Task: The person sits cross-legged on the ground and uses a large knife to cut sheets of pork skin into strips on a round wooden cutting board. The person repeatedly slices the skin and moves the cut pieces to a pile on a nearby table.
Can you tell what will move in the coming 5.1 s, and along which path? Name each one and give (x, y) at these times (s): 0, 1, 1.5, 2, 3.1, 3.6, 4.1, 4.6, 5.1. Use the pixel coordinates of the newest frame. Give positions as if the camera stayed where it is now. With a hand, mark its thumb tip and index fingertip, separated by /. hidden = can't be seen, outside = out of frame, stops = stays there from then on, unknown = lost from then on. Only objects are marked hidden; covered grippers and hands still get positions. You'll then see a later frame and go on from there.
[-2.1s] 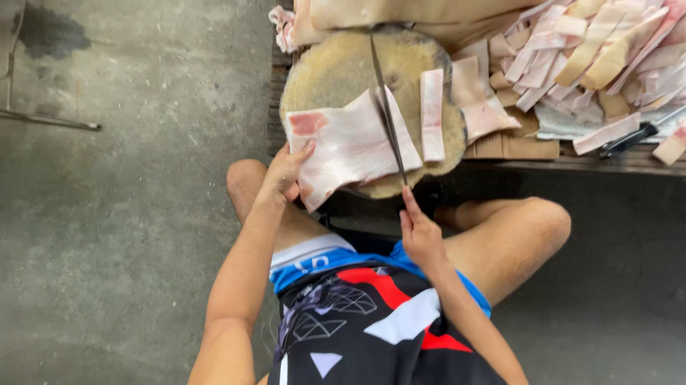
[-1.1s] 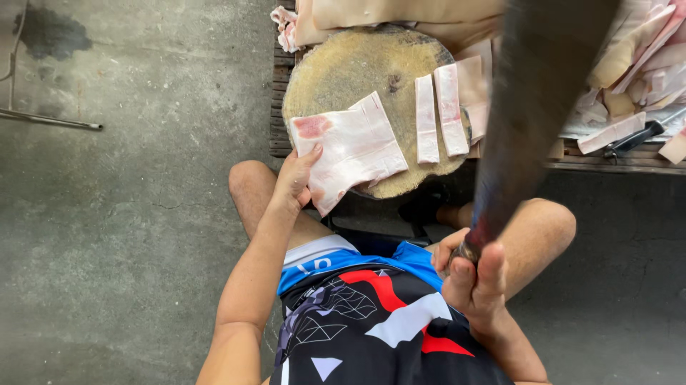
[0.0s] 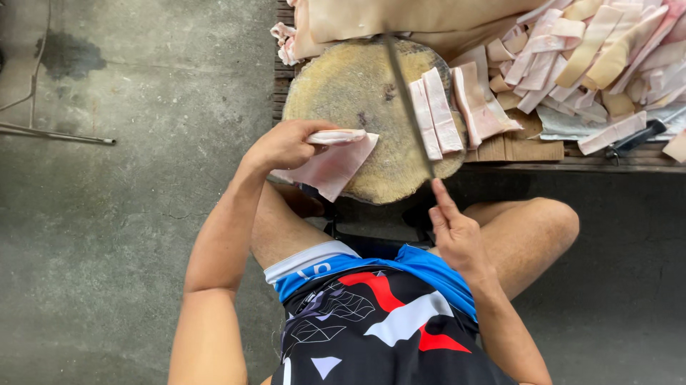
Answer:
large knife: (414, 123) (378, 141) (428, 101) (416, 94) (384, 128) (525, 137) (395, 147) (385, 131) (387, 120)
pork skin piece with red patch: (332, 158) (344, 162) (358, 149) (360, 145) (364, 143) (362, 144) (356, 147) (412, 212) (361, 135)
left hand: (322, 149)/(339, 135) (315, 159)/(343, 142) (336, 140)/(337, 134) (335, 130)/(329, 116) (333, 133)/(330, 129) (327, 133)/(325, 129) (327, 130)/(326, 125) (398, 209)/(405, 197) (333, 134)/(334, 129)
right hand: (433, 212)/(438, 181) (405, 219)/(404, 192) (438, 208)/(447, 176) (438, 219)/(450, 181) (407, 216)/(411, 189) (448, 248)/(476, 229) (418, 215)/(420, 185) (396, 214)/(402, 181) (415, 213)/(418, 182)

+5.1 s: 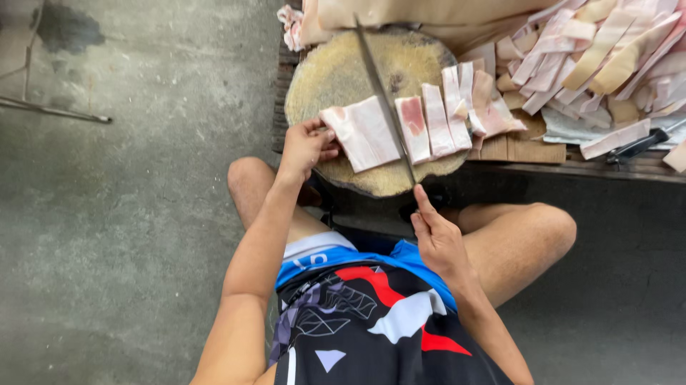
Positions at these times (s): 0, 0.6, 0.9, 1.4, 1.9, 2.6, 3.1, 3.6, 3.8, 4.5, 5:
large knife: (391, 120) (533, 139) (376, 128) (428, 110) (356, 148) (408, 169) (481, 123) (549, 118) (550, 108) (484, 112) (488, 105)
pork skin piece with red patch: (362, 134) (363, 138) (352, 135) (360, 140) (345, 157) (361, 143) (396, 168) hidden hidden hidden hidden
bunch of pork skin strips, one red-marked: (435, 121) (435, 121) (435, 121) (435, 121) (435, 121) (435, 121) (435, 121) (435, 121) (456, 158) (458, 147) (481, 131)
left hand: (334, 132)/(335, 127) (335, 131)/(336, 131) (335, 134)/(335, 133) (331, 134)/(332, 138) (346, 146)/(329, 144) (359, 124)/(369, 120) (431, 176)/(453, 143) (469, 181)/(487, 141) (469, 178)/(469, 139) (372, 188)/(463, 167) (419, 146)/(452, 132)
right hand: (415, 215)/(421, 185) (435, 250)/(448, 224) (401, 210)/(402, 183) (417, 248)/(442, 229) (382, 226)/(384, 196) (434, 253)/(437, 220) (483, 218)/(498, 184) (517, 213)/(545, 185) (516, 207)/(543, 179) (479, 197)/(495, 167) (480, 193)/(495, 163)

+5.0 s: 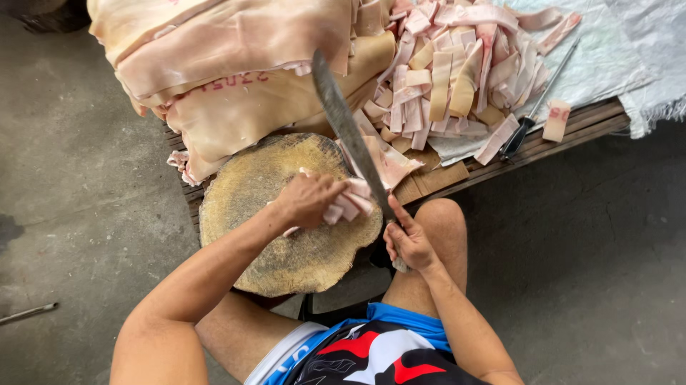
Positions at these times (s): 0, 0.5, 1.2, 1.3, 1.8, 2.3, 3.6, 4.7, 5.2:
large knife: (361, 153) (452, 92) (468, 92) (468, 86) (498, 86) (484, 86) (289, 202) (302, 213) (303, 198)
squarish pork skin sheet with pointed corner: (390, 164) (390, 164) (390, 164) (390, 164) (390, 164) (383, 148) (270, 237) (269, 249) (259, 291)
bunch of pork skin strips, one red-marked: (343, 200) (369, 88) hidden hidden hidden hidden hidden hidden hidden
left hand: (321, 208)/(344, 185) (371, 116)/(363, 99) (353, 175)/(373, 168) (351, 175)/(367, 169) (413, 94)/(405, 46) (351, 152)/(347, 130) (234, 244)/(230, 234) (236, 257)/(229, 243) (233, 278)/(224, 262)
right hand: (389, 230)/(390, 199) (445, 176)/(462, 146) (455, 146)/(475, 120) (457, 148)/(477, 120) (481, 143)/(501, 123) (468, 155)/(490, 125) (338, 282)/(332, 254) (347, 281)/(340, 255) (341, 261)/(336, 234)

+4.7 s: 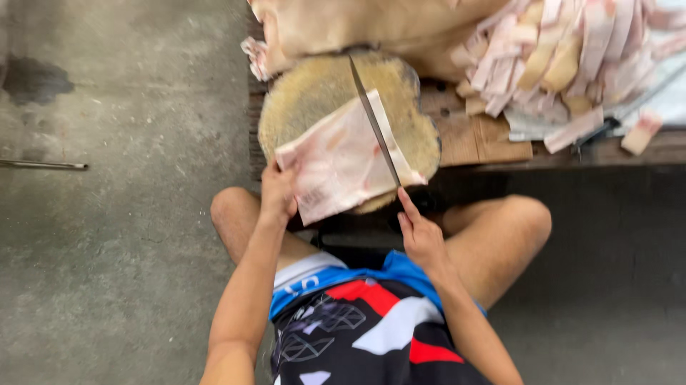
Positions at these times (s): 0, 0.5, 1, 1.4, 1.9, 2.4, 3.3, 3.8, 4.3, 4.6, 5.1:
large knife: (381, 137) (383, 126) (415, 109) (380, 126) (423, 110) (371, 138) (491, 135) (374, 149) (403, 124) (357, 140) (426, 109)
squarish pork skin sheet with pointed corner: (341, 160) (332, 189) (338, 153) (338, 153) (336, 153) (327, 157) (338, 153) (317, 144) (333, 153) (334, 154) (337, 146)
left hand: (301, 163)/(297, 149) (302, 175)/(298, 157) (298, 158)/(294, 146) (301, 151)/(298, 142) (300, 153)/(298, 142) (299, 151)/(296, 139) (309, 143)/(307, 134) (293, 140)/(286, 132) (311, 170)/(308, 165) (323, 181)/(318, 172) (325, 174)/(320, 164)
right hand: (402, 217)/(405, 190) (400, 198)/(402, 172) (418, 222)/(430, 196) (403, 215)/(406, 187) (431, 237)/(450, 204) (398, 215)/(400, 188) (452, 245)/(448, 222) (401, 235)/(403, 206) (416, 204)/(424, 170) (384, 218)/(385, 189) (413, 226)/(428, 202)

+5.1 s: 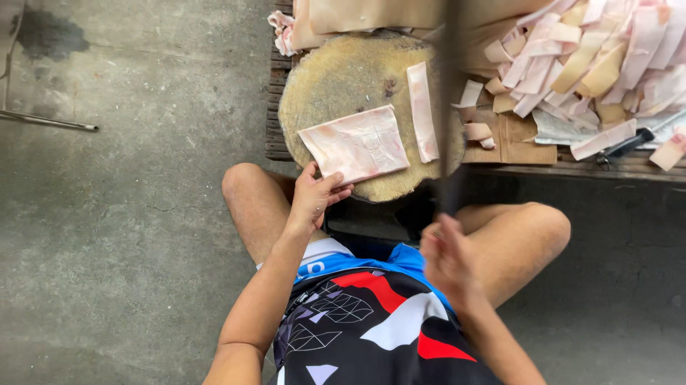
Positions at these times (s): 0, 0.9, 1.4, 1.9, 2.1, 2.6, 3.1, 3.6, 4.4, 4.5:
large knife: (451, 118) (388, 136) (394, 126) (518, 142) (377, 131) (414, 136) (362, 137) (367, 145) (453, 155) (483, 140)
squarish pork skin sheet with pointed corner: (355, 147) (407, 197) (374, 150) (371, 149) (365, 144) (361, 150) (356, 150) (353, 153) (376, 154) (402, 159)
bunch of pale pork skin strips: (422, 112) (422, 112) (422, 112) (422, 112) (422, 112) (433, 129) (428, 133) stops
left hand: (339, 174)/(334, 163) (385, 173)/(387, 167) (355, 135)/(359, 126) (341, 136)/(341, 132) (340, 133)/(340, 128) (337, 138)/(338, 127) (325, 140)/(325, 124) (354, 145)/(347, 137) (382, 162)/(387, 127) (396, 165)/(424, 142)
right hand: (427, 234)/(444, 211) (406, 219)/(409, 194) (416, 219)/(420, 192) (469, 252)/(478, 235) (405, 216)/(408, 190) (420, 222)/(429, 191) (387, 222)/(389, 194) (384, 222)/(397, 189) (451, 228)/(453, 236) (470, 214)/(470, 226)

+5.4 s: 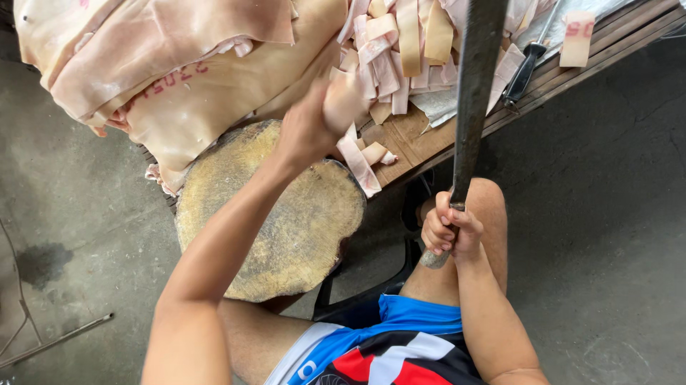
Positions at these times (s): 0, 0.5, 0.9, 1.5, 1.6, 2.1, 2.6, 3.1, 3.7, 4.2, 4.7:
large knife: (472, 112) (474, 90) (464, 51) outside outside (431, 3) (491, 13) (292, 189) (389, 239) (297, 201) (263, 210)
long pork skin sheet: (171, 43) (171, 43) (171, 43) (171, 43) (171, 43) (185, 65) (259, 23) (297, 196) (297, 198) (295, 206) (284, 222)
bunch of pale pork skin strips: (343, 102) (408, 32) hidden hidden hidden hidden hidden hidden hidden hidden hidden
left hand: (350, 125)/(335, 82) (349, 143)/(373, 127) (391, 81)/(374, 48) outside outside (166, 28)/(114, 6) (94, 82)/(84, 27) (233, 258)/(244, 239) (235, 257)/(230, 244) stops
right hand: (456, 212)/(452, 223) (452, 198)/(450, 207) (439, 163)/(436, 171) (417, 117)/(417, 129) (417, 116)/(418, 127) (424, 115)/(422, 129) (475, 126)/(460, 147) (360, 265)/(356, 228) (380, 347)/(411, 323) (359, 270)/(349, 237) (329, 279)/(317, 249)

